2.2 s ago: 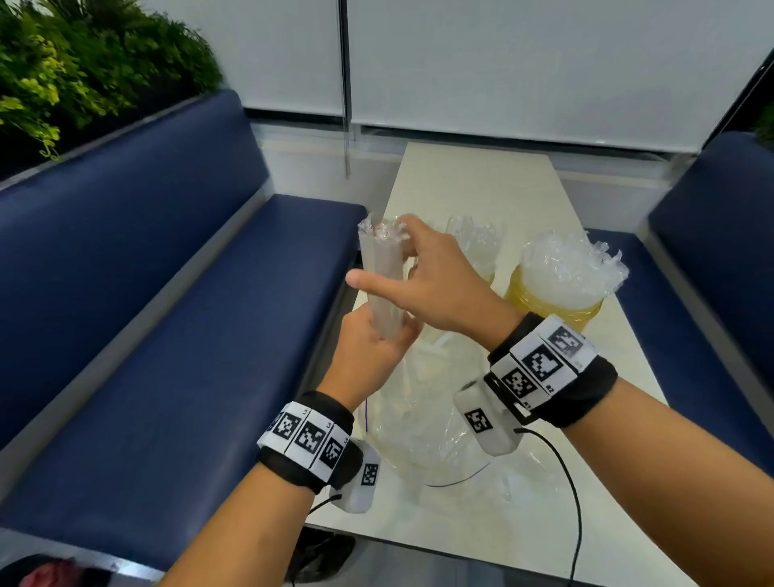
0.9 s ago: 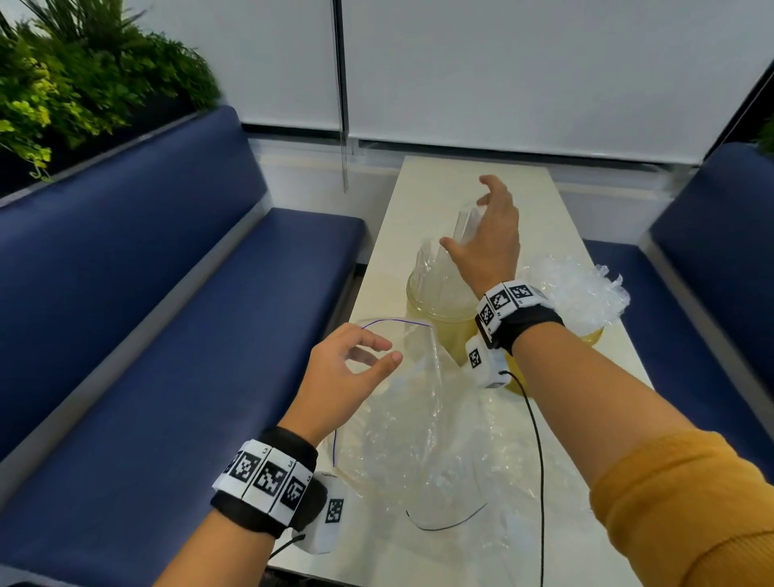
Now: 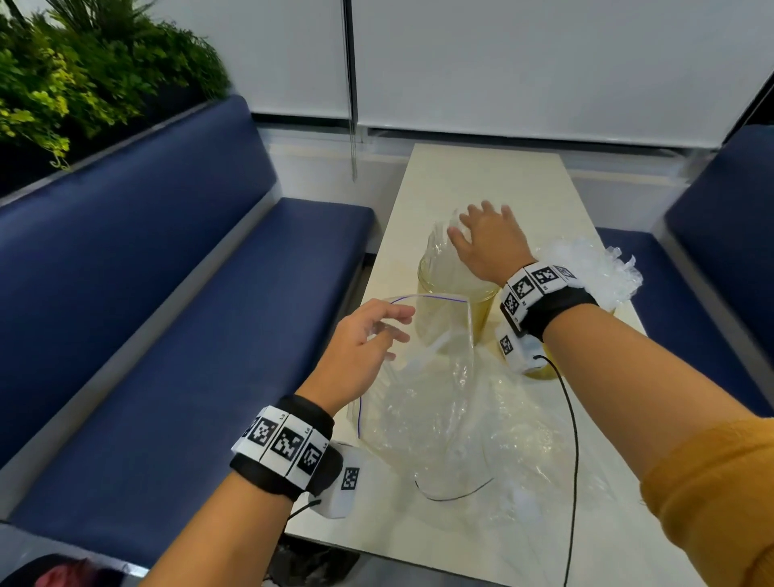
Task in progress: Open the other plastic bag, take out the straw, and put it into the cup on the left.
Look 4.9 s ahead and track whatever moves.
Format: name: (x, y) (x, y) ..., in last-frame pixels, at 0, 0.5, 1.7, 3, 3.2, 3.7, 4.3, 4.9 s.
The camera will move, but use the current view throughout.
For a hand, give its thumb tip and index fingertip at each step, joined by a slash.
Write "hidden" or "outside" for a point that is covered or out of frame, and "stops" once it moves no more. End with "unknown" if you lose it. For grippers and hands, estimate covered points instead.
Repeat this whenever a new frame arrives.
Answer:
bundle of wrapped straws: hidden hidden (395, 315) (472, 219) (472, 216) hidden hidden hidden
clear zip bag with blue seal: (417, 385) (414, 392) (421, 427) (407, 396) (408, 396) (427, 389) stops
left hand: (381, 334)/(411, 315) (374, 343)/(411, 306) (441, 356)/(422, 317) (395, 337)/(389, 330) (399, 337)/(394, 329) (383, 331)/(414, 308) (391, 326)/(423, 309) (402, 362)/(418, 323)
right hand: (454, 225)/(464, 225) (417, 379)/(396, 353) (369, 299)/(379, 281) (448, 222)/(483, 190) (452, 216)/(489, 144) (455, 231)/(458, 215) (413, 449)/(383, 385) (390, 426)/(387, 392)

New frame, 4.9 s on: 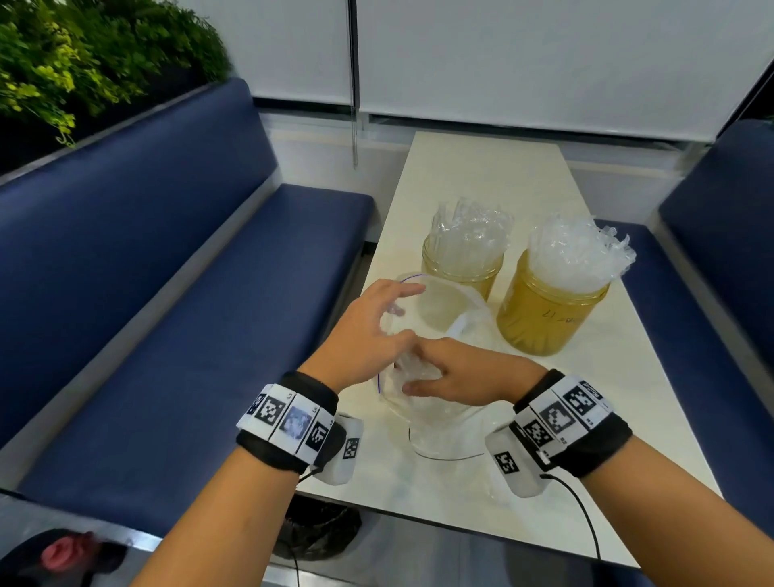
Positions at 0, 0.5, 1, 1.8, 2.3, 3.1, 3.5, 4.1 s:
bundle of wrapped straws: (414, 367) (422, 305) (416, 257) (401, 272) (524, 88) (485, 163) (478, 201) (470, 204)
clear zip bag with blue seal: (435, 357) (439, 365) (440, 380) (429, 387) (424, 360) (423, 353) stops
left hand: (410, 327)/(425, 291) (427, 365)/(417, 307) (442, 315)/(420, 316) (435, 313)/(421, 297) (416, 323)/(406, 311) (414, 313)/(411, 305) (418, 314)/(415, 308) (419, 314)/(419, 306)
right hand: (398, 386)/(394, 357) (409, 299)/(412, 301) (398, 232)/(425, 165) (373, 267)/(404, 269) (533, 24)/(557, 38) (484, 114)/(505, 111) (461, 184)/(482, 186) (461, 176)/(469, 155)

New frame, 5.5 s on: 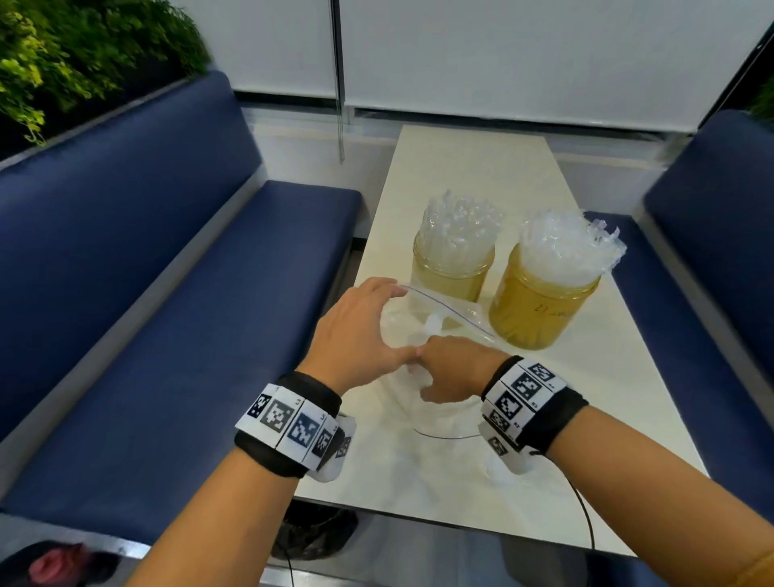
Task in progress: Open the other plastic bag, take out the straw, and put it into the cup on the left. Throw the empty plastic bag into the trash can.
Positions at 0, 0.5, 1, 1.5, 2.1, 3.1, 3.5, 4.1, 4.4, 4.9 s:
bundle of wrapped straws: hidden (424, 327) (480, 109) (463, 178) (460, 194) hidden hidden hidden hidden hidden
clear zip bag with blue seal: (435, 351) (423, 347) (418, 330) (420, 326) (420, 322) (420, 321) (431, 305) (485, 304) (528, 318) (500, 412)
left hand: (419, 343)/(410, 289) (365, 363)/(386, 313) (366, 367)/(374, 319) (363, 358)/(372, 312) (368, 349)/(376, 306) (365, 345)/(377, 302) (348, 334)/(378, 311) (412, 278)/(423, 307) (452, 305)/(445, 344) (452, 411)/(426, 404)
right hand: (421, 391)/(407, 364) (419, 333)/(419, 322) (495, 43)/(487, 50) (462, 146)/(461, 153) (453, 175)/(453, 143) (457, 207)/(460, 195) (540, 247)/(527, 239) (576, 321)/(602, 295) (640, 316)/(664, 311) (551, 424)/(581, 399)

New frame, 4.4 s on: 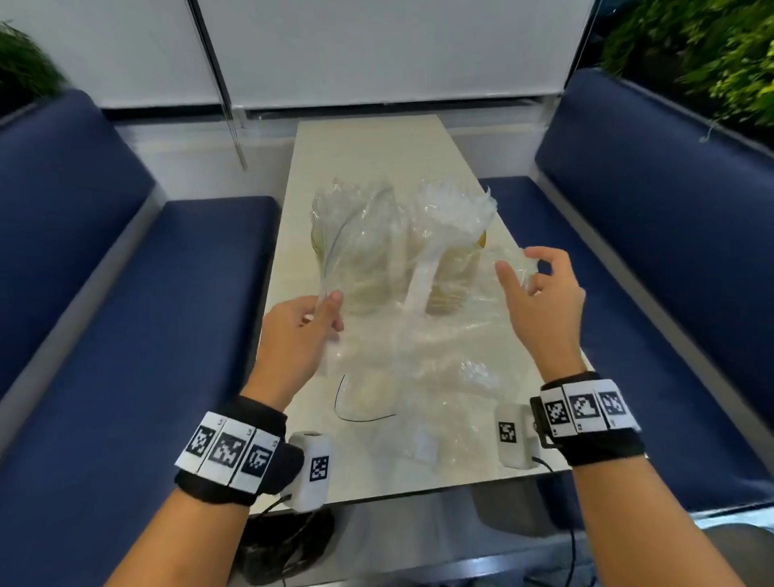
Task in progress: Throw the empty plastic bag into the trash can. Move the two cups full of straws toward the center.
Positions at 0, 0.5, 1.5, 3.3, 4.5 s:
clear zip bag with blue seal: (411, 284) (421, 378) (409, 355) hidden hidden
empty clear plastic bag: (417, 405) (417, 405) (417, 379) hidden hidden
left hand: (336, 288)/(340, 327) (375, 389)/(350, 390) (311, 282)/(341, 304) unknown
right hand: (505, 262)/(525, 253) (467, 377)/(492, 347) (491, 324)/(464, 325) unknown

